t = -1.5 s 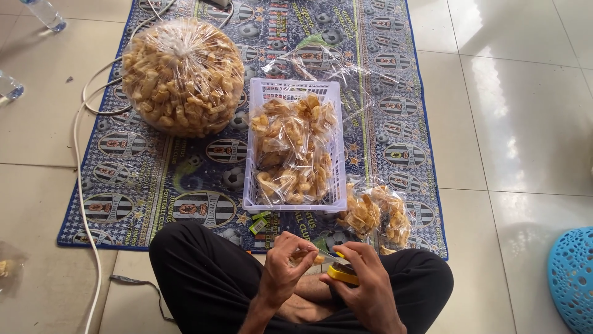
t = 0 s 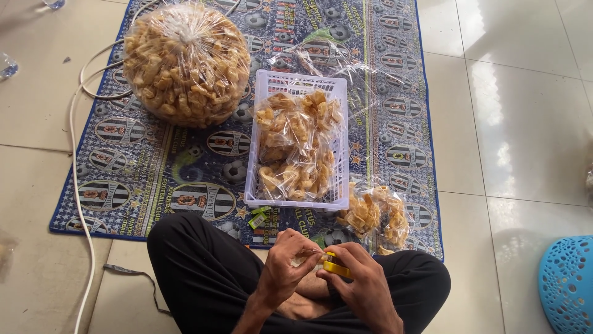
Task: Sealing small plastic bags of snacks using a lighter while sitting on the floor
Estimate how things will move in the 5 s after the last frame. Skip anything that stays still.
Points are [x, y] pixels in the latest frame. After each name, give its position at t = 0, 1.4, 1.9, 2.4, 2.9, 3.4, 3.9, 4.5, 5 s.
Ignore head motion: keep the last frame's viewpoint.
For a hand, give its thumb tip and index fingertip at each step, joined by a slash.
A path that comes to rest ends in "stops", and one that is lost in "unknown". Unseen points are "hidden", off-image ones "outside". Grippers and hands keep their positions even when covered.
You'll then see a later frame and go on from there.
yellow stapler: [336, 267] [417, 241] [406, 220] [395, 219] [389, 219] [383, 219] [376, 232] [365, 262] [357, 272]
small clear snack bag: [313, 259] [388, 238] [383, 221] hidden hidden hidden hidden hidden hidden
small clear snack bag: hidden hidden hidden hidden hidden [285, 146] [321, 176] [331, 238] [334, 243]
left hand: [321, 254]/[319, 256] [317, 211]/[316, 204] [287, 166]/[283, 151] [301, 143]/[293, 123] [298, 137]/[294, 131] [305, 146]/[281, 128] [308, 172]/[309, 180] [320, 228]/[314, 238] [321, 233]/[318, 243]
right hand: [317, 274]/[324, 252] [401, 230]/[398, 231] [398, 211]/[402, 204] [387, 210]/[390, 203] [381, 213]/[384, 204] [376, 214]/[377, 211] [362, 225]/[365, 213] [349, 254]/[346, 250] [341, 259]/[343, 264]

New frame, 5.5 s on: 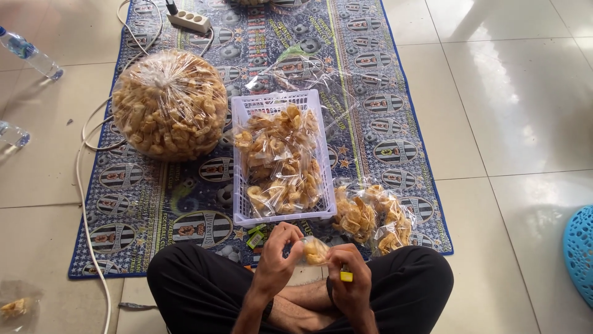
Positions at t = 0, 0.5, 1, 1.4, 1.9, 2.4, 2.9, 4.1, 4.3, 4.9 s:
yellow stapler: [346, 275] [350, 269] [351, 263] [349, 267] [352, 267] [353, 268] [353, 268] [338, 261] [339, 263] [354, 264]
small clear snack bag: [315, 251] [317, 266] [315, 249] [312, 269] [315, 279] [316, 277] [309, 266] [296, 256] [296, 255] [297, 262]
left hand: [302, 241]/[297, 252] [313, 257]/[316, 244] [296, 244]/[299, 247] [298, 247]/[299, 251] [303, 246]/[303, 245] [296, 250]/[302, 254] [299, 247]/[294, 236] [295, 249]/[295, 248] stops
right hand: [332, 258]/[331, 265] [341, 250]/[337, 258] [341, 245]/[339, 250] [337, 256]/[334, 245] [332, 252]/[332, 253] [336, 252]/[334, 256] [336, 249]/[331, 253] [318, 252]/[320, 251] [320, 253]/[322, 253] [334, 253]/[334, 256]

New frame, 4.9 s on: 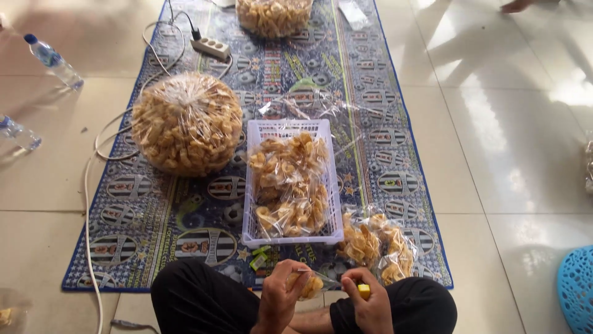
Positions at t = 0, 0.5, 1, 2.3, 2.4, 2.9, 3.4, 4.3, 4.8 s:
yellow stapler: [363, 290] [352, 297] [331, 298] [331, 295] [330, 295] [330, 293] [347, 298] [396, 261] [380, 264]
small clear snack bag: [309, 285] [308, 288] [306, 292] [310, 292] [310, 292] [310, 291] [314, 289] [382, 249] hidden
left hand: [306, 271]/[307, 274] [305, 275]/[304, 274] [306, 282]/[306, 280] [312, 284]/[311, 282] [311, 285]/[311, 283] [313, 284]/[314, 283] [315, 279]/[315, 279] [286, 205]/[281, 187] [296, 199]/[298, 191]
right hand: [344, 278]/[343, 282] [366, 278]/[345, 272] [315, 303]/[320, 274] [317, 300]/[320, 279] [318, 300]/[321, 278] [322, 299]/[322, 278] [321, 310]/[335, 265] [387, 250]/[398, 240] [373, 255]/[371, 248]

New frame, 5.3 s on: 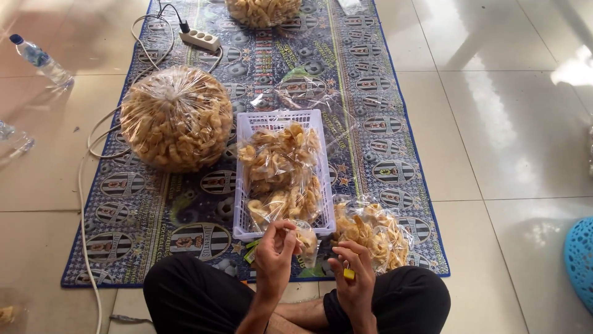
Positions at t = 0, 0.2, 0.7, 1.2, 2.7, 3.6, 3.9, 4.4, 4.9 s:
yellow stapler: [348, 273] [335, 283] [351, 275] [355, 274] [356, 273] [357, 275] [360, 275] [328, 269] [334, 270]
small clear snack bag: [302, 241] [308, 246] [314, 266] [322, 268] [314, 277] [314, 280] [310, 270] [303, 266] [296, 267]
left hand: [293, 232]/[297, 230] [298, 243]/[301, 242] [298, 255]/[304, 223] [302, 246]/[312, 243] [298, 247]/[300, 246] [296, 247]/[303, 253] [300, 250]/[297, 244] [300, 262]/[300, 255] [296, 255]/[297, 256]
right hand: [332, 259]/[333, 251] [313, 271]/[322, 261] [336, 258]/[334, 260] [341, 254]/[340, 258] [342, 252]/[338, 249] [344, 254]/[339, 259] [349, 253]/[345, 255] [308, 264]/[308, 251] [316, 262]/[318, 262]

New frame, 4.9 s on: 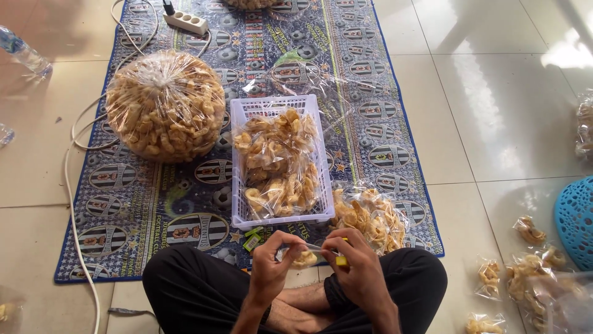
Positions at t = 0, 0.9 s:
yellow stapler: [341, 259] [356, 268]
right hand: [322, 251]/[324, 252] [335, 257]/[338, 259]

